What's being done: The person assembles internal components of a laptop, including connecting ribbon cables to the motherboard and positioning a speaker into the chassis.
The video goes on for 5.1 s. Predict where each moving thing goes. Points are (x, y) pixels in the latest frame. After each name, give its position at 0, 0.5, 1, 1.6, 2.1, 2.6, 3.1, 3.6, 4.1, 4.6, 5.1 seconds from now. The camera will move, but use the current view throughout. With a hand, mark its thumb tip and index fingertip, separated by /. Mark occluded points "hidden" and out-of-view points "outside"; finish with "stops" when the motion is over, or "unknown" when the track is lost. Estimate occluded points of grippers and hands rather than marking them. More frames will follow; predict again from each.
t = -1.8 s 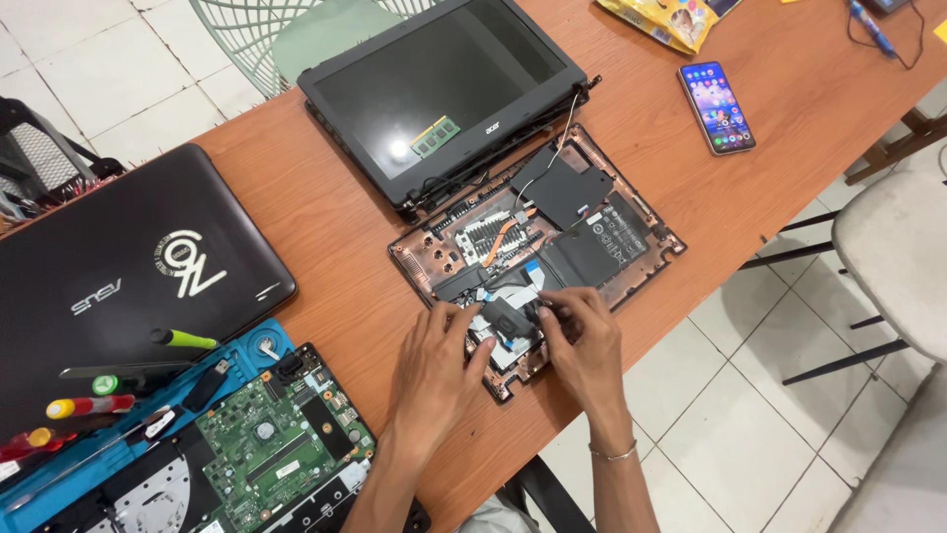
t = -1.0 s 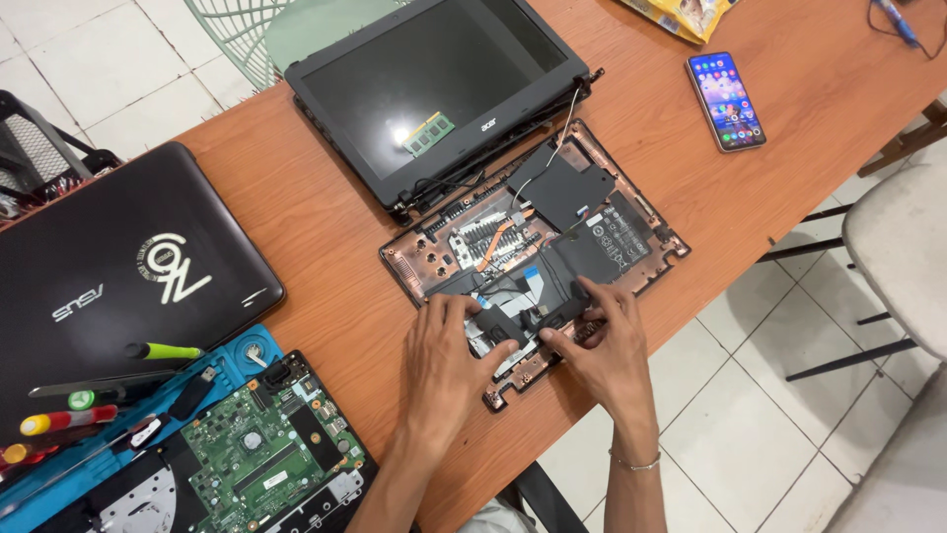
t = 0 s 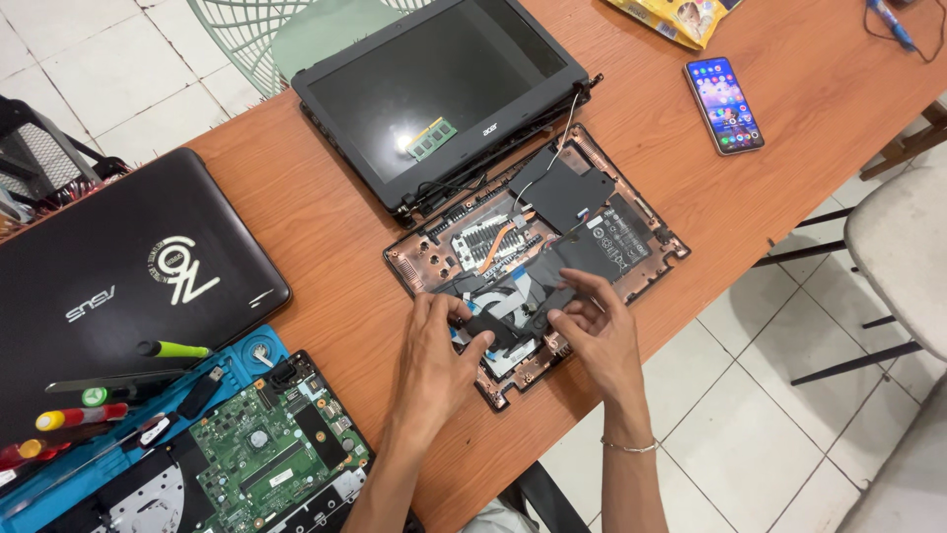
black laptop speaker, wide: (488, 329) (489, 339) (480, 328) (389, 371) (315, 464) outside outside outside outside outside outside
black laptop speaker, narrow: (555, 306) (556, 313) (543, 305) (503, 343) (421, 405) (377, 449) (374, 476) (374, 482) stops
left hand: (488, 338)/(464, 316) (479, 336)/(469, 316) (467, 326)/(462, 310) (371, 367)/(382, 350) (291, 465)/(298, 440) outside/(230, 521) outside outside outside outside/(337, 501) (363, 532)/(349, 491)
right hand: (551, 315)/(561, 274) (558, 294)/(554, 267) (539, 288)/(535, 258) (505, 322)/(488, 312) (422, 385)/(403, 378) (377, 438)/(364, 425) (372, 464)/(362, 433) (370, 469)/(358, 437) (375, 472)/(362, 438) (383, 491)/(365, 452) (387, 492)/(371, 464)

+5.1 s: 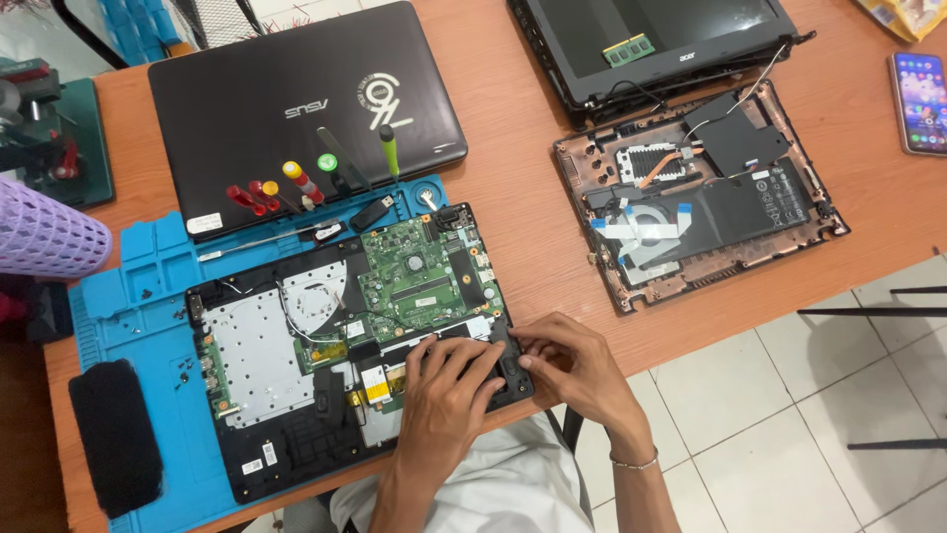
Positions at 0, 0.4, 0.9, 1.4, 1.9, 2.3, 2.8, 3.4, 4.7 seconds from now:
black laptop speaker, narrow: (509, 357) (512, 361) (510, 359) (509, 355) (507, 353) (506, 348) (504, 345) (504, 345) (496, 333)
left hand: (500, 385)/(498, 346) (500, 384)/(501, 345) (503, 380)/(502, 341) (508, 394)/(501, 342) (501, 398)/(490, 350) (469, 376)/(468, 355) (446, 345)/(445, 335) (441, 368)/(458, 351) (447, 336)/(447, 330)
right hand: (522, 364)/(513, 336) (522, 361)/(514, 336) (524, 360)/(516, 335) (518, 360)/(513, 325) (516, 361)/(509, 319) (510, 355)/(510, 309) (497, 358)/(497, 328) (495, 359)/(499, 333) (495, 355)/(482, 336)

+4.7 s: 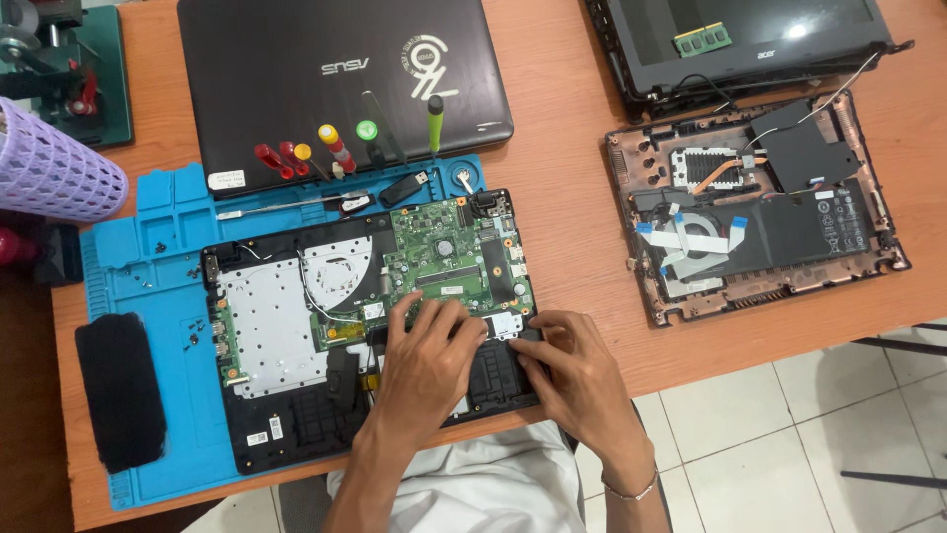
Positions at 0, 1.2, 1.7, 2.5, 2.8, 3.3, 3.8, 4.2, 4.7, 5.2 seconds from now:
black laptop speaker, narrow: (530, 341) (529, 347) (520, 351) hidden hidden hidden hidden (519, 361) hidden hidden
left hand: (478, 338)/(479, 331) (421, 366)/(441, 350) (415, 370)/(432, 349) (405, 370)/(426, 352) (408, 370)/(427, 352) (423, 378)/(434, 367) (424, 357)/(439, 345) (429, 354)/(437, 347) (430, 369)/(438, 360) (409, 390)/(426, 367)
right hand: (525, 363)/(514, 342) (509, 365)/(489, 349) (505, 370)/(476, 351) (503, 370)/(466, 353) (501, 370)/(463, 355) (502, 368)/(466, 353) (503, 363)/(477, 353) (500, 354)/(491, 336) (457, 397)/(457, 359) (453, 398)/(451, 365)

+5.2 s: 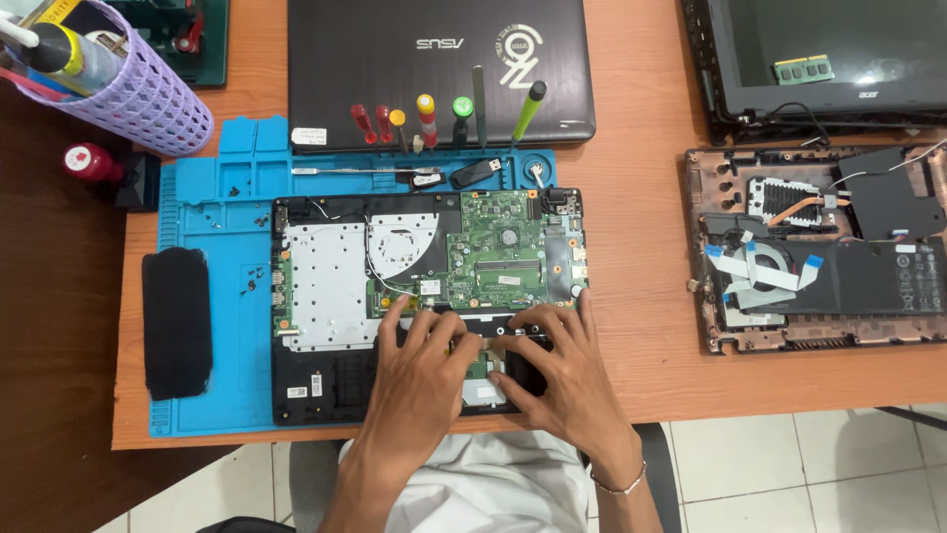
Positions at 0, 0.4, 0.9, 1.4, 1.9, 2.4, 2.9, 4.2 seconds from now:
left hand: (452, 366)/(472, 345) (475, 404)/(479, 401) (447, 386)/(469, 364) (492, 389)/(479, 350) (487, 371)/(484, 353) (486, 379)/(482, 348) (493, 382)/(487, 356) (481, 340)/(474, 328)
right hand: (494, 381)/(497, 348) (500, 384)/(503, 362) (503, 390)/(508, 378) (512, 391)/(512, 383) (510, 386)/(514, 377) (508, 384)/(515, 379) (510, 385)/(515, 376) (496, 345)/(499, 334)

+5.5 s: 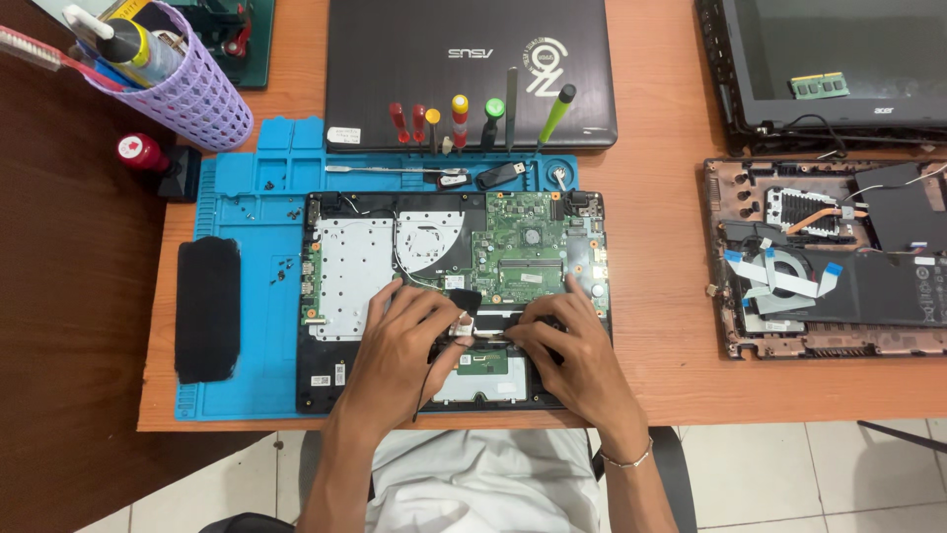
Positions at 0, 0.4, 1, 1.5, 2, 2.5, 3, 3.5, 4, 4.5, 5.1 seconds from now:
left hand: (463, 347)/(462, 322) (429, 364)/(466, 345) (472, 380)/(469, 370) (449, 385)/(460, 362) (441, 364)/(459, 332) (445, 359)/(461, 328) (442, 355)/(460, 329) (444, 349)/(459, 330) (443, 352)/(457, 331) (433, 362)/(451, 339) (427, 353)/(453, 333)
right hand: (523, 341)/(512, 336) (520, 340)/(507, 324) (518, 345)/(501, 326) (513, 334)/(506, 323) (522, 328)/(501, 312) (504, 352)/(494, 327) (522, 340)/(503, 335) (516, 358)/(489, 343) (521, 360)/(494, 343) stops

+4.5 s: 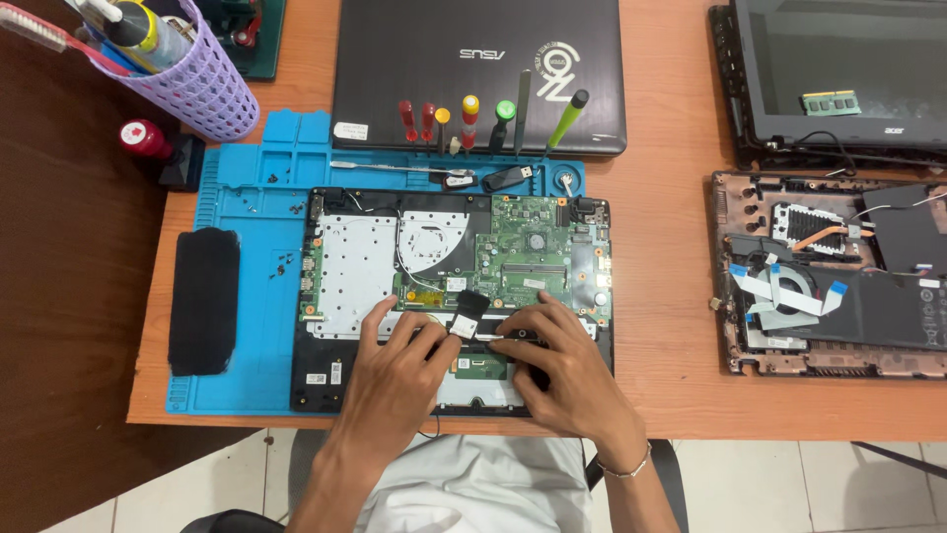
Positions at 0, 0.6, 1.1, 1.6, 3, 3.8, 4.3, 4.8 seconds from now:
left hand: (432, 367)/(451, 344) (427, 358)/(453, 338) (424, 363)/(456, 336) (425, 360)/(457, 345) (449, 363)/(468, 350) (444, 370)/(463, 353) (447, 361)/(468, 344) (451, 363)/(469, 344)

